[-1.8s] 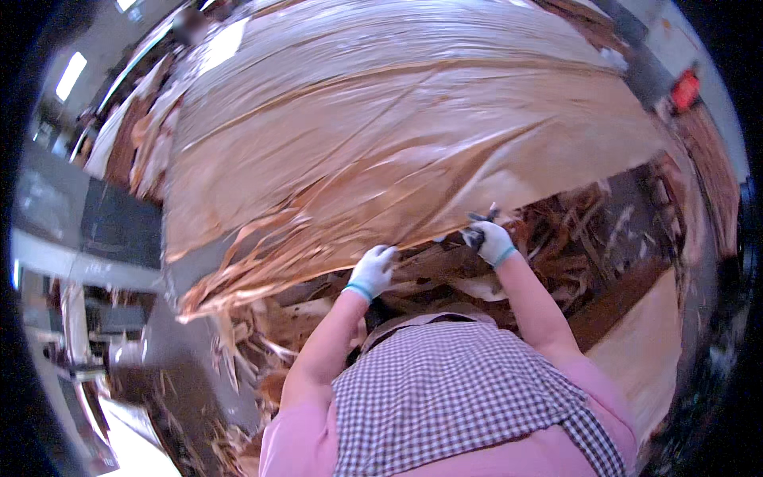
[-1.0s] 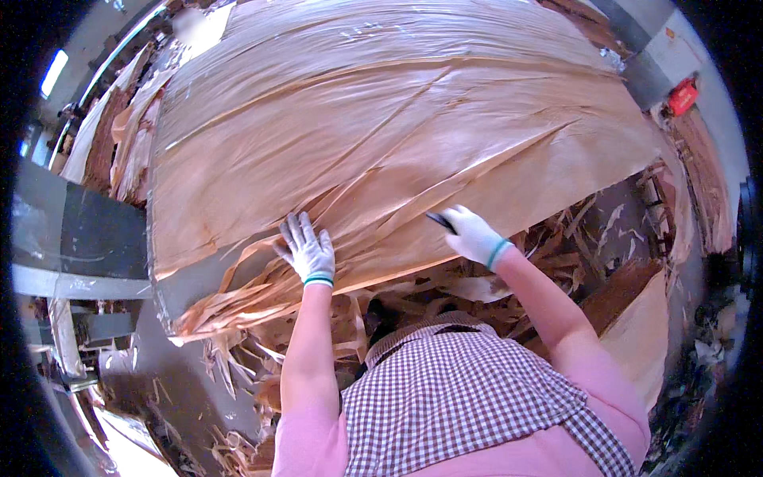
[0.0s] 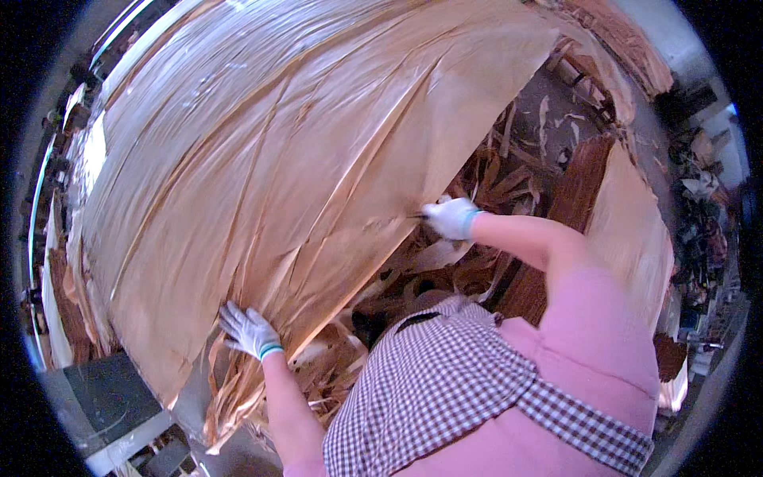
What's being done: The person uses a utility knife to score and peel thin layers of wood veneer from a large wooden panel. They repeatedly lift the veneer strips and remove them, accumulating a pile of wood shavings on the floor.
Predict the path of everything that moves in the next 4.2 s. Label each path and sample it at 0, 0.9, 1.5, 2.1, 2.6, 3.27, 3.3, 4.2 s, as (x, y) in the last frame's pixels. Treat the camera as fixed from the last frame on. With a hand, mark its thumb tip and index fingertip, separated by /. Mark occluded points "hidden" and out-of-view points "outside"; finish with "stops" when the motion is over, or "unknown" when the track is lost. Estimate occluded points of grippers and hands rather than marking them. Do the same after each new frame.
utility knife: (421, 215) (425, 193) (399, 210) (425, 200) (372, 168) (377, 160) (392, 147) (431, 73)
ragged veneer offcut: (268, 346) (304, 321) (288, 311) (289, 301) (342, 325) hidden hidden (403, 456)
left hand: (247, 311)/(227, 303) (371, 265)/(373, 235) (341, 252)/(351, 226) (343, 252)/(351, 228) (349, 320)/(352, 314) (370, 179)/(361, 166) (372, 161)/(363, 146) (400, 122)/(384, 113)
right hand: (436, 220)/(433, 216) (424, 206)/(423, 200) (405, 214)/(405, 209) (425, 203)/(428, 197) (372, 184)/(380, 168) (385, 168)/(382, 166) (392, 158)/(389, 157) (439, 74)/(429, 68)

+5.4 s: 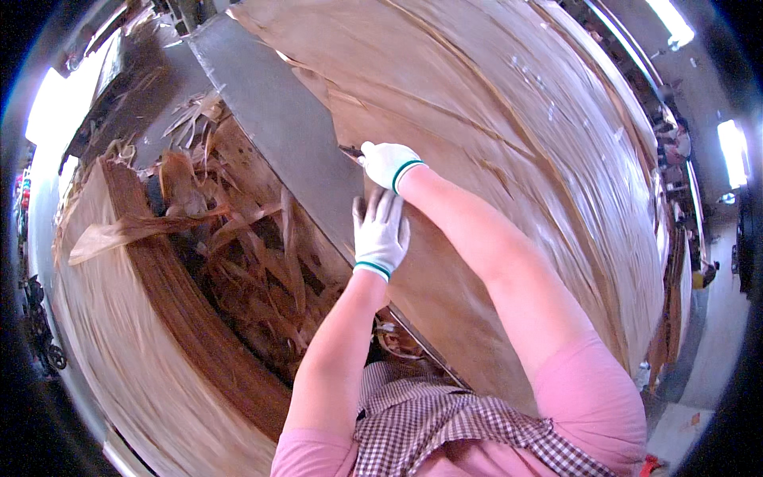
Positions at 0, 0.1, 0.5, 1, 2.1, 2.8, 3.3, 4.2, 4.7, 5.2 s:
utility knife: (353, 151) (384, 166) (476, 250) (555, 351) (510, 357) (498, 298) (531, 304) (519, 353) (579, 315) (683, 318)
long narrow veneer strip: (445, 213) (445, 213) (445, 213) (445, 213) (516, 289) (518, 275) (521, 279) (198, 295) hidden hidden
left hand: (404, 220)/(398, 195) (401, 220)/(398, 193) (430, 232)/(438, 205) (441, 257)/(445, 228) (464, 249)/(467, 243) (467, 241)/(466, 236) (464, 240)/(466, 236) (235, 305)/(227, 306) (322, 326)/(323, 324) (530, 262)/(537, 258)
right hand: (364, 158)/(372, 156) (395, 177)/(401, 173) (483, 265)/(482, 265) (557, 359)/(557, 358) (503, 363)/(502, 366) (501, 309)/(505, 310) (537, 315)/(535, 312) (517, 350)/(510, 356) (569, 311)/(565, 309) (690, 303)/(685, 300)

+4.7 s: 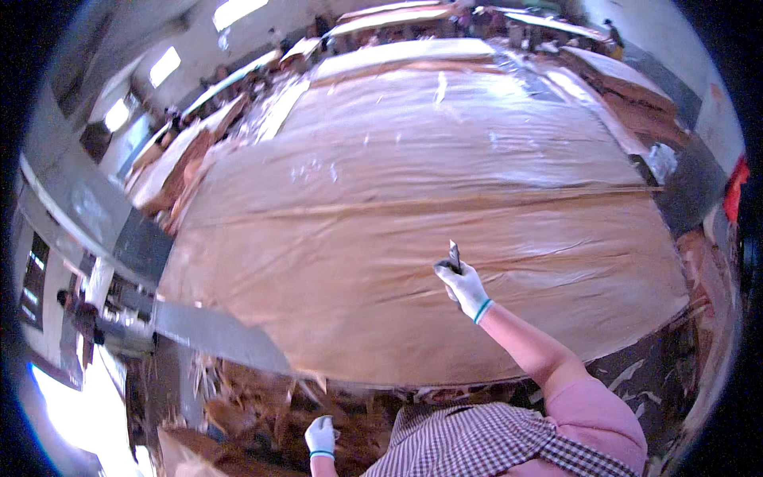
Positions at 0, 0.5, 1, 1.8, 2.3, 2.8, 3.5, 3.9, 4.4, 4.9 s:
utility knife: (454, 259) (539, 123) (519, 157) (377, 384) (351, 418) outside hidden hidden hidden hidden
ragged veneer offcut: (222, 441) (222, 441) (222, 441) (191, 456) (201, 413) hidden hidden hidden hidden hidden
left hand: (328, 419)/(331, 418) (376, 279)/(380, 271) (388, 343)/(385, 344) (208, 462)/(207, 461) (196, 425)/(195, 424) (368, 451)/(372, 445) (537, 399)/(540, 396) (618, 380)/(616, 380) (655, 355)/(651, 355) (699, 314)/(699, 315)
right hand: (439, 268)/(438, 270) (523, 110)/(520, 115) (514, 161)/(510, 165) (374, 391)/(377, 394) (342, 423)/(350, 430) outside unknown

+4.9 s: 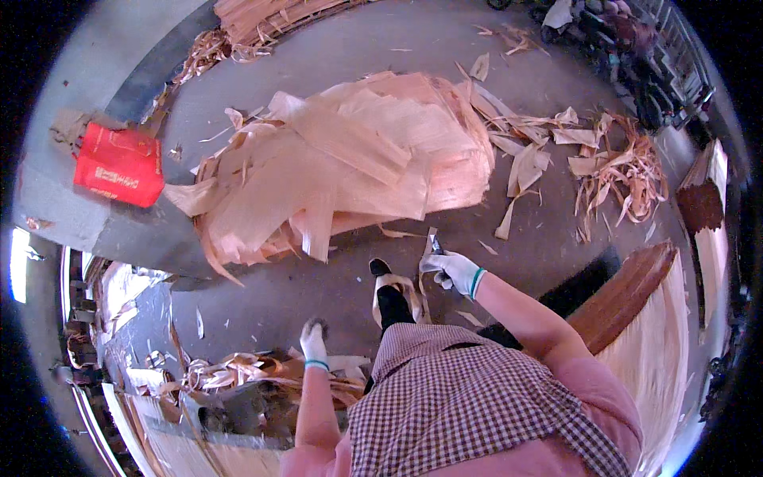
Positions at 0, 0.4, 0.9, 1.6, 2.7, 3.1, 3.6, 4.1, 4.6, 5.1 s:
utility knife: (430, 248) (427, 192) (420, 189) (446, 131) hidden hidden (465, 152) (439, 179) (448, 173) (452, 193)
long pale veneer piece: (340, 145) (340, 145) (345, 151) (355, 166) (326, 179) (352, 176) (359, 158) (341, 141) (368, 104) (392, 62)
left hand: (317, 326)/(319, 318) (317, 184)/(317, 182) (313, 143)/(311, 149) (315, 187)/(317, 193) (371, 274)/(366, 278) (414, 275)/(409, 278) (424, 243)/(420, 244) (325, 192)/(322, 195) (313, 182)/(316, 185) (380, 235)/(374, 240)
right hand: (428, 258)/(429, 264) (413, 192)/(418, 200) (404, 184)/(406, 191) (437, 134)/(439, 134) (431, 145)/(431, 145) (452, 133)/(453, 132) (463, 159)/(463, 160) (441, 188)/(441, 192) (439, 176)/(438, 179) (445, 200)/(444, 201)

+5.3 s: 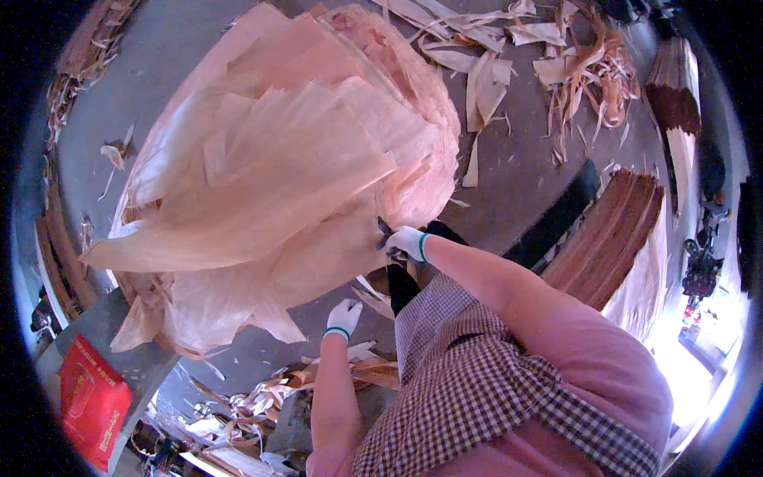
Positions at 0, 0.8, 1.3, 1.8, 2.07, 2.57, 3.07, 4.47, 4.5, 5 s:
utility knife: (386, 231) (417, 180) (286, 150) (345, 140) (386, 174) (381, 153) (410, 156) (309, 70) (304, 67) (311, 126)
bunch of veneer sheets: (334, 238) (340, 162) (311, 120) (265, 125) (270, 135) (274, 130) (248, 109) (202, 113) (204, 110) (218, 105)
left hand: (360, 305)/(355, 303) (318, 238)/(281, 196) (323, 253)/(284, 220) (242, 233)/(230, 228) (239, 215)/(214, 200) (281, 217)/(249, 198) (235, 230)/(223, 228) (215, 249)/(200, 243) (214, 248)/(199, 241) (217, 249)/(206, 242)
right hand: (386, 247)/(386, 249) (400, 176)/(400, 176) (278, 163)/(281, 157) (332, 151)/(329, 157) (370, 174)/(370, 175) (364, 152)/(367, 151) (392, 150)/(396, 153) (324, 79)/(319, 74) (319, 73)/(313, 68) (308, 123)/(308, 109)

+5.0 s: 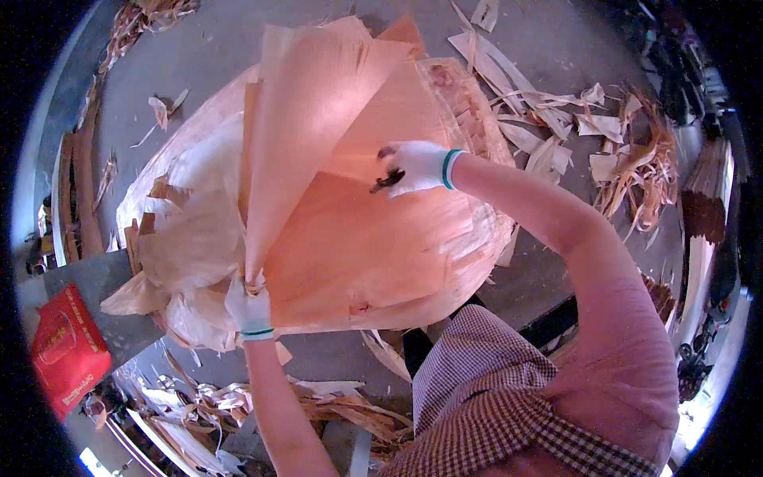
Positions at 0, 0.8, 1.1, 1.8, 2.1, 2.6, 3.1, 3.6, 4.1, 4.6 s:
utility knife: (387, 181) (618, 165) (674, 384) outside outside outside outside outside outside outside
bunch of veneer sheets: (298, 125) (337, 142) (363, 141) hidden hidden hidden hidden hidden hidden hidden
orange veneer sheet: (364, 209) (471, 201) (608, 250) outside outside outside outside outside outside outside
left hand: (253, 274)/(242, 261) (269, 273)/(263, 247) (304, 247)/(284, 220) (506, 446)/(502, 418) outside outside outside outside outside outside
right hand: (387, 179)/(388, 161) (608, 177)/(612, 171) (670, 389)/(672, 387) outside outside outside outside outside outside outside

